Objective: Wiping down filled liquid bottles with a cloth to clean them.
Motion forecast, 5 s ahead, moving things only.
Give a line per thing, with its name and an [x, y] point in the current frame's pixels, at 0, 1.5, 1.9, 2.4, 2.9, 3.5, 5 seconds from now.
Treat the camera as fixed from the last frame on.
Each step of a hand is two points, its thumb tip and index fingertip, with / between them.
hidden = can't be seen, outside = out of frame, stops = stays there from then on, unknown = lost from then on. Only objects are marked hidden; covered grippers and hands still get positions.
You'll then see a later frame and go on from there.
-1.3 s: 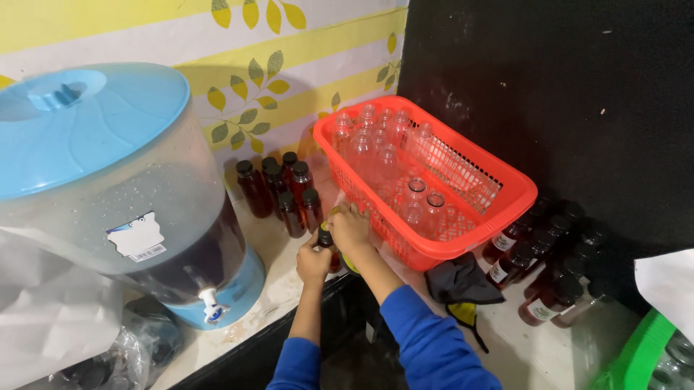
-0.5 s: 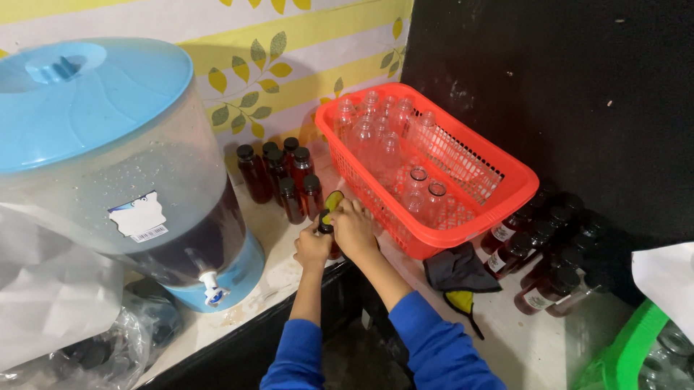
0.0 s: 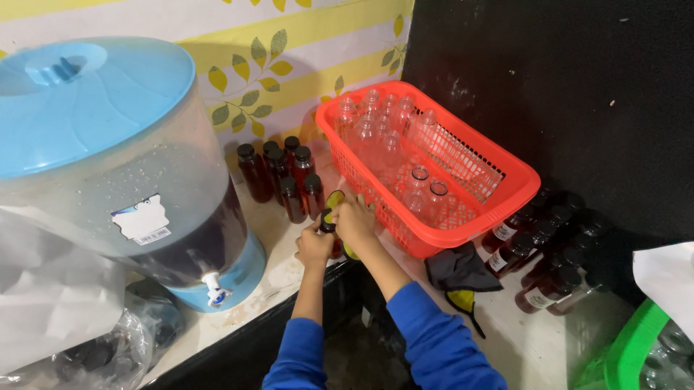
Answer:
yellow cloth with dark edging: [342, 222] [347, 241] [354, 244] [352, 247] [346, 234] [342, 252] [351, 247]
left hand: [333, 225]/[322, 220] [338, 234]/[324, 217] [345, 233]/[328, 214] [344, 235]/[328, 214] [339, 235]/[320, 215] [326, 237]/[321, 212] [352, 222]/[335, 209]
right hand: [334, 220]/[334, 217] [333, 218]/[335, 215] [336, 220]/[336, 214] [332, 214]/[332, 209] [332, 222]/[326, 219] [324, 222]/[326, 219] [343, 212]/[350, 214]

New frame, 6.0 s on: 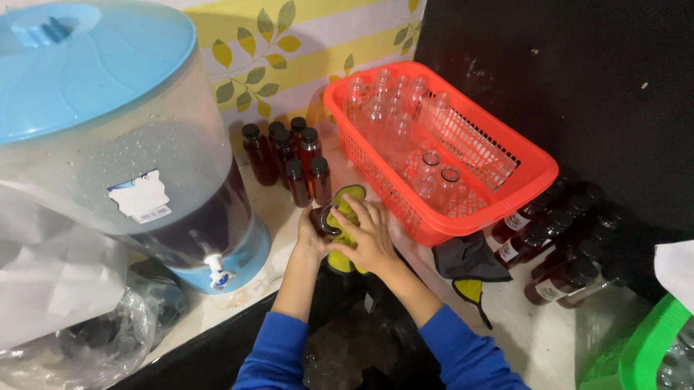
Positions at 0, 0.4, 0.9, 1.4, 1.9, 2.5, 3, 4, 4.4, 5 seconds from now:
black-capped bottle of dark red liquid: [324, 222] [331, 223] [350, 200] [342, 209] [337, 212] [334, 214] [330, 210] [329, 214] stops
yellow cloth with dark edging: [344, 235] [356, 249] [364, 229] [363, 240] [359, 215] [356, 232] [352, 232] [353, 243] [359, 227] [361, 228]
left hand: [310, 202]/[323, 209] [319, 200]/[332, 207] [335, 187]/[329, 206] [359, 223]/[349, 203] [356, 220]/[341, 195] [355, 219]/[337, 199] [354, 209]/[335, 194] [340, 221]/[327, 205] [337, 231]/[329, 205] [337, 232]/[333, 206]
right hand: [326, 245]/[330, 210] [335, 243]/[342, 202] [350, 201]/[359, 178] [345, 212]/[359, 195] [347, 195]/[347, 184] [337, 201]/[340, 194] [336, 197]/[338, 192] [337, 213]/[337, 208] [340, 202]/[339, 196] [341, 204]/[341, 198]

